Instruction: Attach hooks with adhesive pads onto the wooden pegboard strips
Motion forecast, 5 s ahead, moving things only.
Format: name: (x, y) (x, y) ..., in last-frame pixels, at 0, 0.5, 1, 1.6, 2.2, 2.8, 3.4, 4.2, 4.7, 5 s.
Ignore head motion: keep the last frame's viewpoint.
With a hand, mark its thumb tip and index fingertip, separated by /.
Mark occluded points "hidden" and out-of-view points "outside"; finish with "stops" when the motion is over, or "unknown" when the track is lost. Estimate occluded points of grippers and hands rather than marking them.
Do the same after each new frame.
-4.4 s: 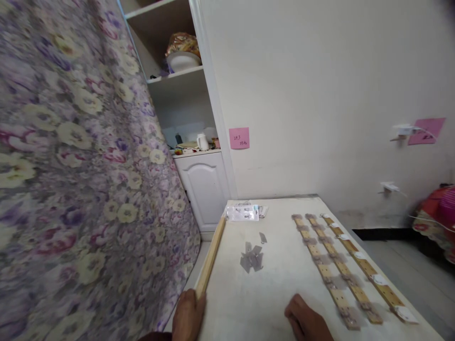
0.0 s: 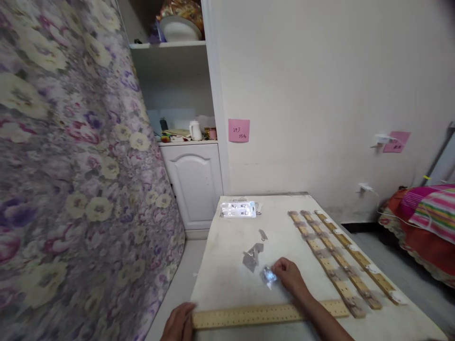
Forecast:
clear adhesive pad hook: (269, 276) (272, 277) (272, 272) (264, 275) (253, 313) (258, 332) (255, 340) outside outside outside
right hand: (273, 270)/(277, 272) (276, 272)/(276, 270) (279, 264)/(277, 255) (272, 269)/(269, 270) (257, 304)/(256, 302) (256, 321)/(259, 323) (258, 322)/(254, 330) (263, 327)/(263, 330) (252, 337)/outside (257, 333)/(258, 339)

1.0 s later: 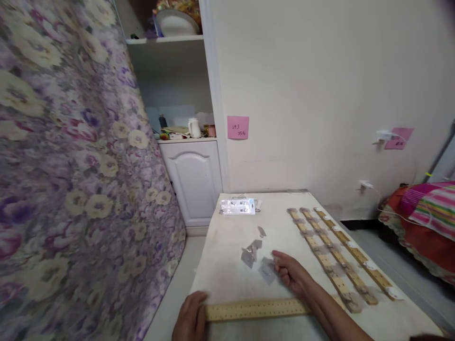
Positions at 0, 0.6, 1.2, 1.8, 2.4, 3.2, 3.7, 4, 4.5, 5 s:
long pale wooden pegboard strip: (264, 308) (271, 308) (274, 313) stops
clear adhesive pad hook: (269, 268) (261, 272) (249, 308) (253, 326) (250, 334) (250, 335) (243, 336) outside outside (208, 332)
left hand: (204, 307)/(206, 298) (214, 307)/(216, 299) (245, 307)/(242, 317) (250, 323)/(250, 321) (241, 319)/(254, 315) (247, 334)/(246, 322) (246, 337)/(245, 326) (238, 340)/(237, 328) outside (204, 335)/outside
right hand: (276, 261)/(274, 251) (268, 265)/(266, 266) (253, 300)/(252, 298) (252, 317)/(255, 319) (254, 317)/(249, 325) (259, 322)/(259, 325) (248, 332)/(253, 340) (253, 328)/(254, 334) (248, 327)/(245, 324) (216, 316)/(210, 313)

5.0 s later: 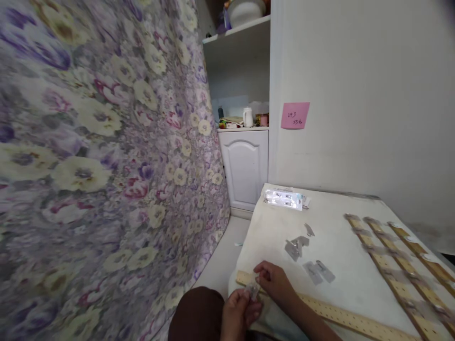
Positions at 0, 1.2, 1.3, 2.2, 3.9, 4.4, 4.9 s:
clear adhesive pad hook: (253, 288) (241, 277) (241, 277) (241, 278) (244, 270) stops
clear adhesive pad hook: (314, 273) (314, 273) (314, 273) (314, 273) (314, 273) (308, 265) (301, 271)
left hand: (252, 288)/(250, 296) (238, 279)/(239, 289) stops
right hand: (260, 279)/(255, 275) (246, 273)/(244, 268) (246, 273)/(244, 268) (243, 278)/(244, 268) (317, 270)/(313, 258) (314, 268)/(314, 270) (301, 268)/(303, 273)

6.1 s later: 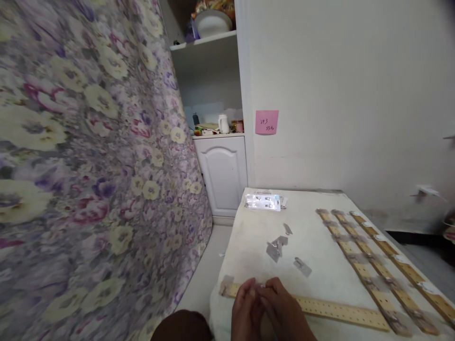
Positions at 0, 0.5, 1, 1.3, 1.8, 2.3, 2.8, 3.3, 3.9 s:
clear adhesive pad hook: (259, 295) (260, 301) (261, 314) (258, 312) (246, 302) (242, 295) (244, 292) (240, 293) (240, 294)
left hand: (257, 289)/(252, 282) (254, 293)/(250, 285) (259, 298)/(255, 292) (250, 307)/(255, 311) (245, 306)/(247, 314) (240, 301)/(242, 312) (240, 297)/(240, 307) stops
right hand: (264, 299)/(256, 299) (271, 304)/(267, 307) (261, 300)/(264, 301) (259, 291)/(264, 295) (251, 289)/(249, 288) (249, 285)/(245, 284) (249, 285)/(244, 281) (249, 287)/(244, 281) (248, 290)/(244, 282)

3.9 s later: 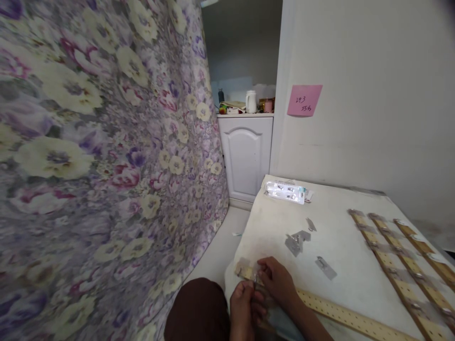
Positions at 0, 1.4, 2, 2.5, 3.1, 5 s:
clear adhesive pad hook: (326, 267) (326, 267) (326, 267) (326, 267) (326, 267) (318, 288)
left hand: (252, 280)/(254, 289) (253, 280)/(254, 290) (253, 278)/(254, 289) (252, 279)/(253, 289) (254, 278)/(253, 287) (305, 302)/(300, 303)
right hand: (263, 274)/(259, 265) (260, 274)/(260, 267) (258, 275)/(259, 268) (259, 271)/(258, 266) (257, 273)/(259, 264) (323, 281)/(316, 277)

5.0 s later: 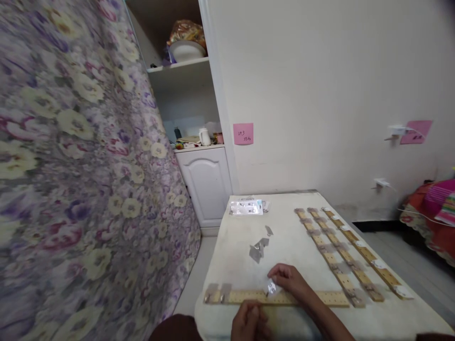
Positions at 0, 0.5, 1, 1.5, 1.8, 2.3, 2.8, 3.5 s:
clear adhesive pad hook: (272, 287) (258, 306) (243, 300) (241, 301) stops
left hand: (259, 302)/(261, 308) (255, 308)/(254, 320) (241, 303)/(242, 316) (238, 301)/(239, 313) stops
right hand: (273, 278)/(270, 278) (264, 294)/(260, 294) (249, 295)/(246, 291) (248, 294)/(244, 290) (247, 294)/(244, 291) (244, 296)/(244, 291) stops

